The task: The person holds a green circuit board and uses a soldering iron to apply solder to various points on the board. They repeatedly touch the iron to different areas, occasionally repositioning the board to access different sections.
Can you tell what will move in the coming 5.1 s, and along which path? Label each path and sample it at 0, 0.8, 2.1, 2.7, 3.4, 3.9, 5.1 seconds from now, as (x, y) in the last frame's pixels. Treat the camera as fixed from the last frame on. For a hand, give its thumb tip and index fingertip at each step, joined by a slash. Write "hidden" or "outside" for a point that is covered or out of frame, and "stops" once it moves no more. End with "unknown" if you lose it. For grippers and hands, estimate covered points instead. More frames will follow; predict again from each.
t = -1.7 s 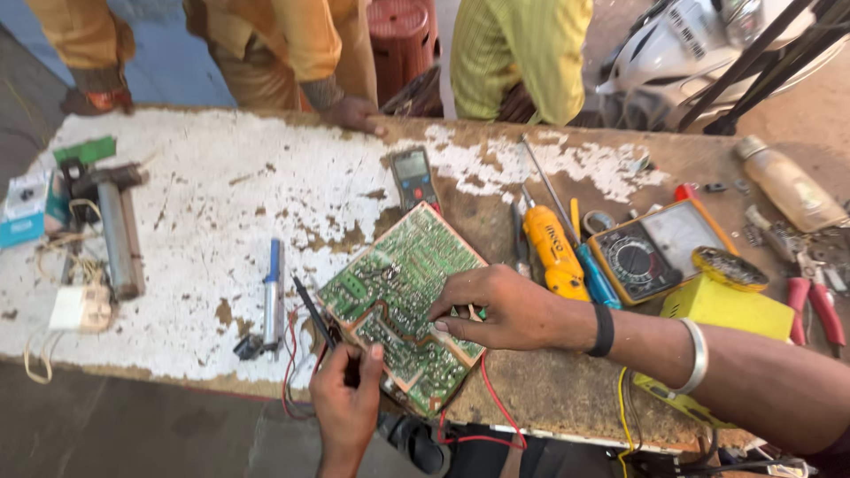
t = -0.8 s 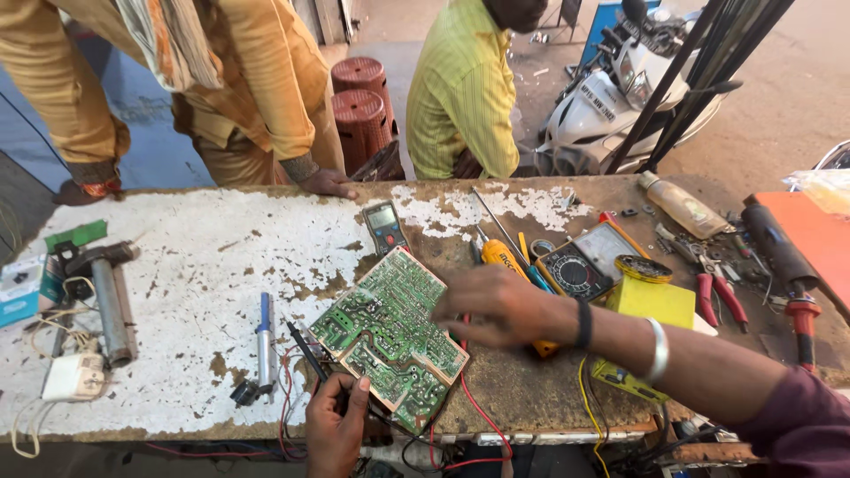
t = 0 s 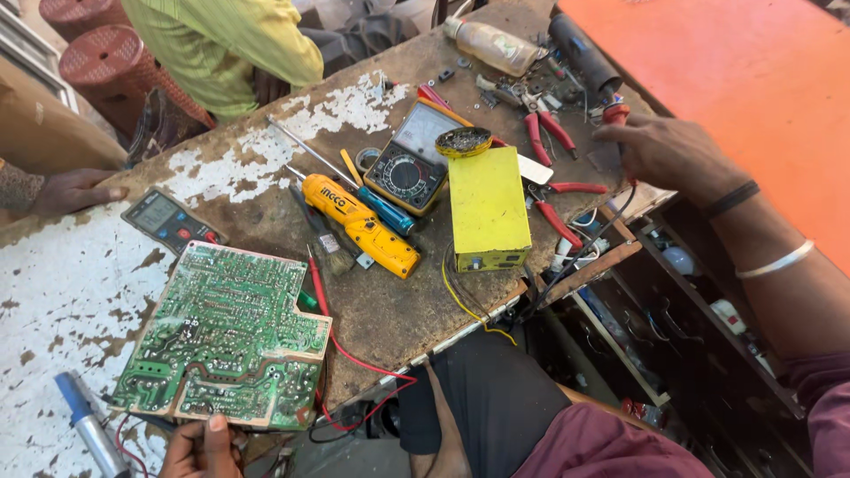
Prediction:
green circuit board: (226, 336) (219, 346) (219, 341) (232, 342) (227, 358) stops
red and black soldering iron: (615, 117) (729, 151) (666, 179) (647, 179) (244, 313) (358, 288) hidden
left hand: (217, 420)/(220, 430) (212, 432)/(213, 444) (213, 427)/(220, 441) (224, 421)/(229, 429) (253, 430)/(206, 422) (273, 440)/(180, 411) (272, 437)/(178, 415)
right hand: (622, 144)/(599, 131) (719, 162)/(744, 147) (667, 187)/(671, 172) (657, 185)/(663, 173) (311, 260)/(286, 254) (404, 256)/(382, 247) unknown

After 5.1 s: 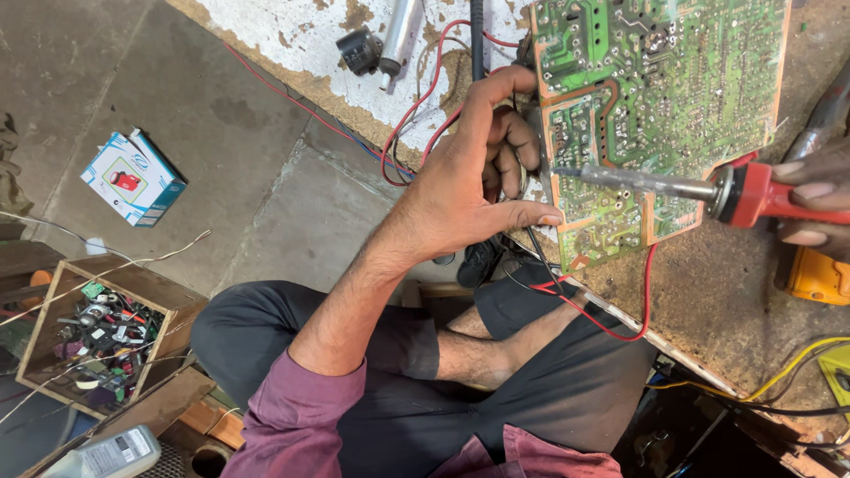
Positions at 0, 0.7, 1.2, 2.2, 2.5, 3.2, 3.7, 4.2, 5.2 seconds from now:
left hand: (560, 224)/(531, 81) (561, 224)/(533, 83) (559, 223)/(534, 81) (546, 197)/(528, 72) (512, 201)/(528, 81) (508, 185)/(526, 81) (509, 185)/(527, 81) (508, 183)/(528, 81) (528, 194)/(542, 87)

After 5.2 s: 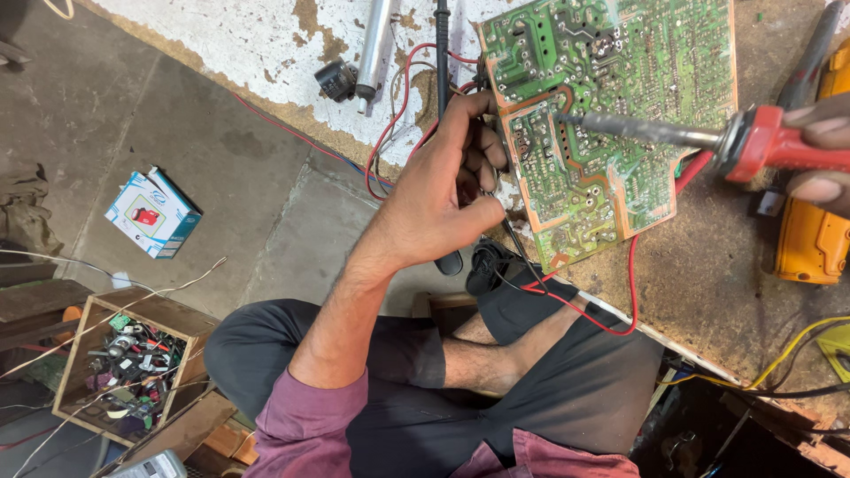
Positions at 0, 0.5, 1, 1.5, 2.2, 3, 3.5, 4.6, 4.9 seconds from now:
red and black soldering iron: hidden (712, 192) (703, 190) (742, 165) (713, 182) (717, 188) (742, 169) (710, 184) (732, 172)
left hand: (498, 203)/(499, 102) (487, 186)/(497, 100) (484, 186)/(498, 101) (522, 170)/(497, 104) (527, 251)/(501, 95) (529, 219)/(499, 103) (533, 246)/(499, 93) (516, 235)/(500, 94) (529, 225)/(501, 100)

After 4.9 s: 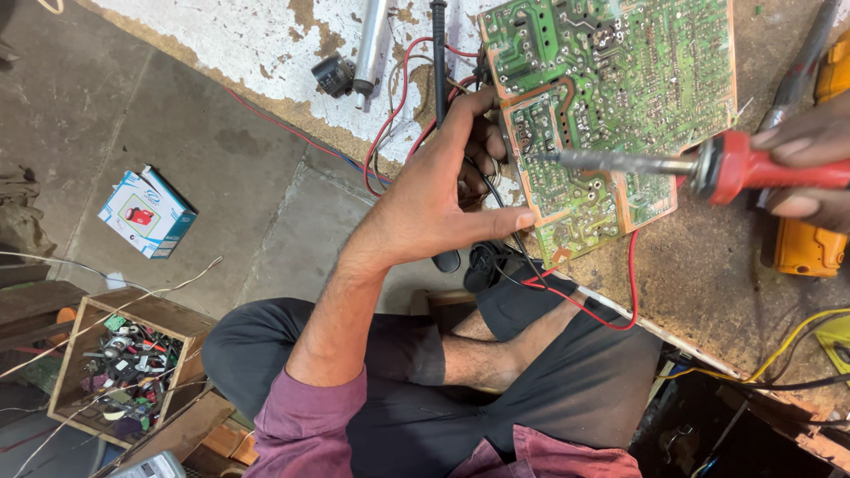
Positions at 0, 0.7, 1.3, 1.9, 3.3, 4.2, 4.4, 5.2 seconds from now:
red and black soldering iron: (730, 167) (725, 159) (687, 186) (690, 189) (685, 195) (714, 160) (711, 172) (732, 189)
left hand: (528, 220)/(500, 94) (538, 208)/(512, 101) (536, 213)/(509, 105) (535, 212)/(509, 104) (534, 213)/(508, 111) (528, 192)/(509, 120) (530, 197)/(509, 123) (495, 199)/(502, 118)
right hand: (776, 191)/(777, 148) (774, 196)/(783, 149) (743, 224)/(738, 175) (743, 224)/(735, 180) (737, 224)/(741, 197) (762, 196)/(774, 155) (745, 206)/(754, 171) (753, 221)/(763, 189)

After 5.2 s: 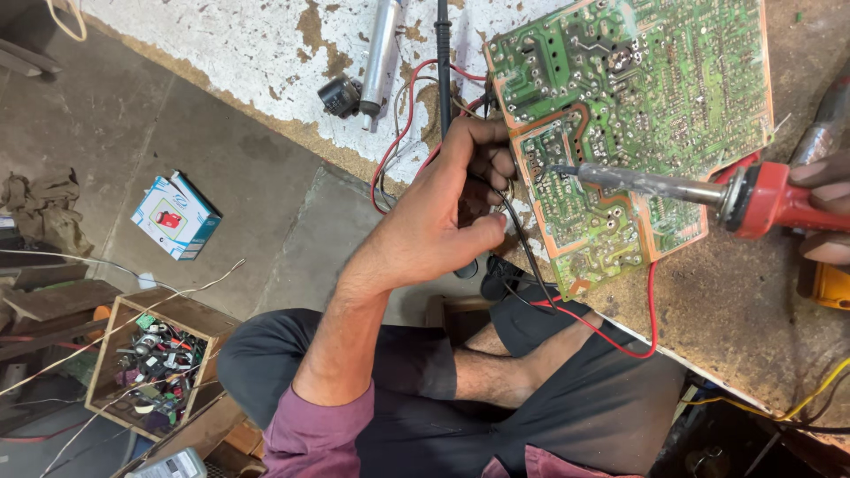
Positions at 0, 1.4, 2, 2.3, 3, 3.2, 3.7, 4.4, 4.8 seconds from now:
green circuit board: (627, 135) (620, 142) (617, 141) (615, 134) (572, 123) (570, 118) stops
red and black soldering iron: (764, 200) (756, 190) (750, 186) (751, 176) (812, 177) (811, 177) (802, 171) (831, 147) (843, 152)
left hand: (501, 220)/(508, 137) (508, 184)/(500, 138) (508, 187)/(500, 139) (507, 186)/(498, 139) (480, 173)/(477, 122) stops
right hand: (786, 236)/(798, 202) (805, 236)/(822, 193) (807, 226)/(825, 186) (812, 215)/(822, 171) outside (848, 233)/(848, 176) (846, 230)/(841, 173) outside outside

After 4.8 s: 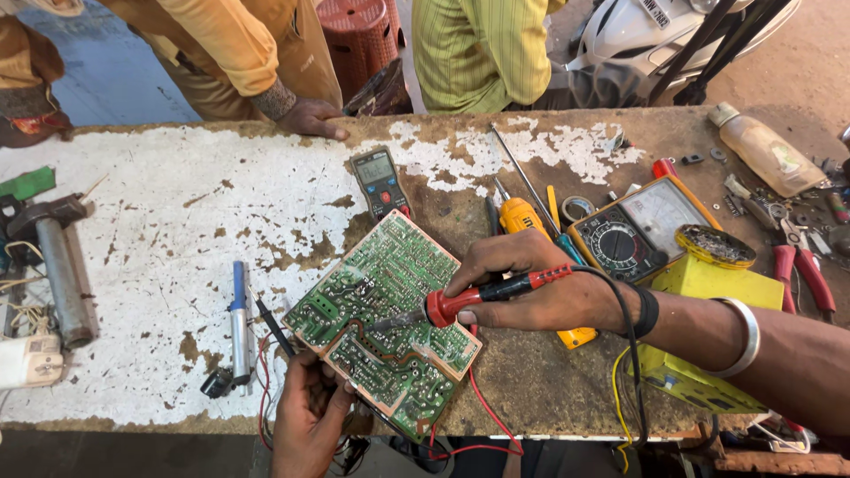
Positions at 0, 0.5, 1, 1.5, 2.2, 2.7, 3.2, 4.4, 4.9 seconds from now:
green circuit board: (385, 323) (403, 319) (398, 321) stops
red and black soldering iron: (441, 308) (452, 307) (477, 300) (481, 301) (480, 301) (480, 301) (490, 290) (503, 288) (519, 274)
right hand: (467, 320)/(454, 297) (482, 327)/(463, 294) (509, 308)/(499, 279) (512, 315)/(498, 286) (510, 310)/(496, 284) (515, 315)/(495, 290) (532, 305)/(508, 279) (547, 297)/(519, 272) (551, 283)/(533, 262)

